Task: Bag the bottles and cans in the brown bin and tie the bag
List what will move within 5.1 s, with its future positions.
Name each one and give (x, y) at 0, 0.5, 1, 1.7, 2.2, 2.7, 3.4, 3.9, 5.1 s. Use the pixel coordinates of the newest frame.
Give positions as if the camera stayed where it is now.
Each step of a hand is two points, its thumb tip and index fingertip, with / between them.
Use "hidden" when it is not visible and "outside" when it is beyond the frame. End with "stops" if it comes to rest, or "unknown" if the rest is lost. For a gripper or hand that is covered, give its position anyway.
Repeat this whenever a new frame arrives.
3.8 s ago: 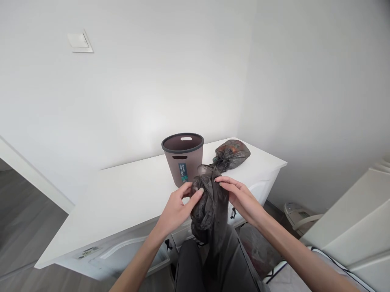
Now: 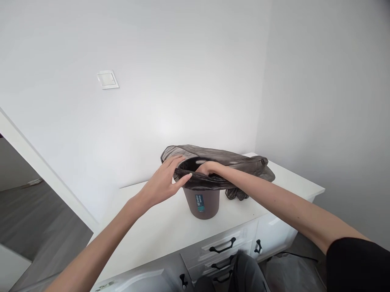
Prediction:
small brown bin: (202, 193) (202, 193) (202, 193) (202, 193) (201, 178) (212, 169) (223, 161) stops
dark plastic bin liner: (210, 168) (205, 169) (201, 174) (201, 180) (200, 170) (211, 163) (223, 154) stops
left hand: (190, 175)/(188, 159) (180, 165)/(171, 184) (173, 173)/(178, 183) (175, 228)/(179, 210) (166, 226)/(166, 215) (167, 227)/(169, 214) (171, 219)/(170, 207) (169, 215)/(166, 206) (170, 215)/(166, 206)
right hand: (199, 186)/(195, 182) (199, 153)/(198, 151) (215, 156)/(211, 163) (229, 204)/(219, 200) (202, 171)/(203, 172) unknown

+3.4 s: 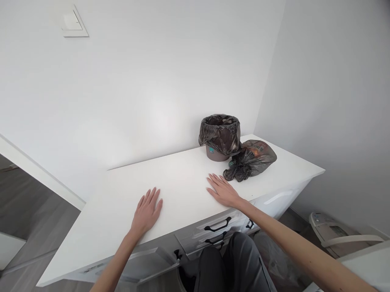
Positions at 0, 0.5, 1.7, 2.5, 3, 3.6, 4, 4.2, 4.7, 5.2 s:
dark translucent trash bag: (252, 159) (252, 159) (252, 159) (252, 159) (253, 158) (221, 179) (192, 196) (192, 198) (189, 203) (192, 213)
left hand: (161, 202)/(160, 190) (159, 199)/(156, 189) (160, 199)/(156, 190) (159, 200)/(156, 190) (159, 200)/(157, 191) (161, 203)/(159, 193) (186, 212)/(189, 203) (188, 213)/(188, 210) (170, 208)/(170, 211) (190, 237)/(186, 246)
right hand: (208, 189)/(207, 178) (207, 188)/(207, 178) (210, 187)/(208, 178) (222, 181)/(215, 173) (246, 169)/(242, 162) (218, 195)/(214, 188) (198, 216)/(194, 209) (202, 217)/(196, 212) (207, 208)/(202, 204) (203, 214)/(199, 208)

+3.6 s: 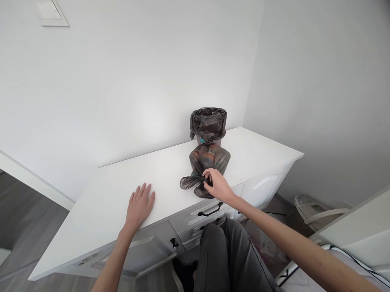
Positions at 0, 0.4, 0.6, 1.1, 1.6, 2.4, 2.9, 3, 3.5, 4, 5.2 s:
dark translucent trash bag: (208, 165) (179, 178) (180, 180) (176, 182) (179, 191) (184, 184) (184, 184) (184, 184) (179, 185) (177, 191) (188, 197)
left hand: (152, 194)/(151, 186) (176, 197)/(179, 189) (179, 198)/(179, 196) (161, 193)/(161, 197) (179, 218)/(176, 225) (164, 201)/(162, 191) (160, 195)/(159, 190) (158, 195)/(157, 190) (150, 196)/(149, 191) unknown
right hand: (207, 181)/(203, 175) (187, 199)/(183, 194) (191, 200)/(185, 196) (195, 190)/(190, 187) (192, 196)/(187, 192) (195, 190)/(192, 181) (202, 176)/(194, 170) (206, 171)/(197, 170) (195, 188)/(187, 178) (189, 208)/(174, 210) (201, 182)/(193, 175)

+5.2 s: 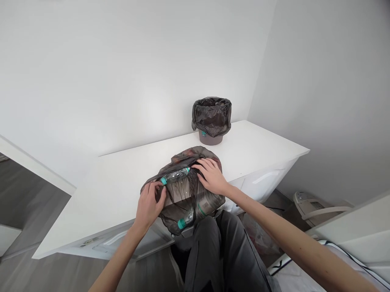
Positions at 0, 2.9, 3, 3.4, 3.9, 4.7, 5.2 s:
dark translucent trash bag: (186, 188) (181, 169) (181, 169) (180, 169) (182, 169) (181, 170) (179, 171)
clear bottle with teal cap: (177, 175) (177, 175) (177, 175) (177, 175) (177, 162) (129, 165) (111, 171)
left hand: (165, 188)/(163, 185) (113, 151)/(104, 150) (143, 163)/(141, 165) (162, 174)/(159, 167) (167, 168)/(164, 161) (114, 151)/(107, 145) (104, 154)/(92, 150)

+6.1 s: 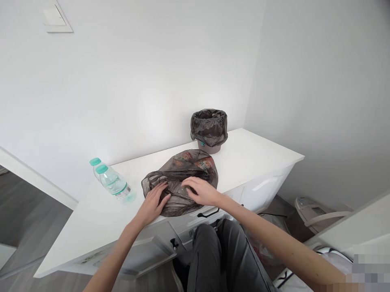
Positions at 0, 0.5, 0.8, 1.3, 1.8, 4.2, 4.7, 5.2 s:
dark translucent trash bag: (181, 181) (183, 183) (185, 183) (184, 181) (190, 172) (188, 178) (188, 178) (192, 172)
orange soda can: hidden hidden hidden (195, 172) (177, 191) (102, 204) stops
orange soda can: hidden hidden hidden hidden hidden hidden (199, 163) (200, 190)
left hand: (169, 195)/(170, 186) (171, 197)/(170, 186) (170, 197)/(170, 186) (170, 197)/(169, 189) (182, 206)/(175, 184) (185, 202)/(187, 186) (185, 200)/(186, 184) (185, 197)/(180, 177)
right hand: (191, 188)/(183, 185) (188, 179)/(184, 169) (200, 173)/(194, 164) (196, 177)/(193, 169) (177, 196)/(177, 181) (192, 174)/(187, 162) (191, 171)/(189, 161) (204, 189)/(204, 180)

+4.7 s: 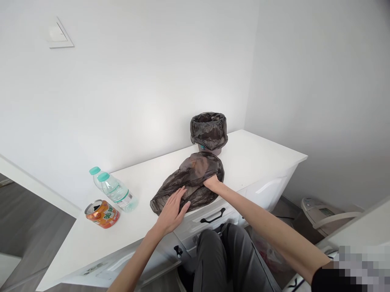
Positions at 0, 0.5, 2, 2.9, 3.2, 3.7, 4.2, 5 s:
dark translucent trash bag: (190, 182) (194, 177) (190, 185) (194, 187) (193, 187) (193, 189) (197, 204) (202, 198)
orange soda can: (200, 167) (202, 195) (140, 183) (135, 185) stops
left hand: (187, 206)/(188, 190) (187, 203)/(181, 183) (151, 182)/(128, 175) (179, 193)/(178, 184) (187, 201)/(187, 194) (182, 193)/(184, 185) (189, 209)/(191, 196) (181, 196)/(186, 186)
right hand: (193, 176)/(190, 165) (206, 195)/(206, 185) (207, 188)/(203, 192) (201, 215)/(197, 213) (209, 201)/(204, 191) (206, 211)/(202, 204) (210, 174)/(210, 166) (228, 169)/(227, 158)

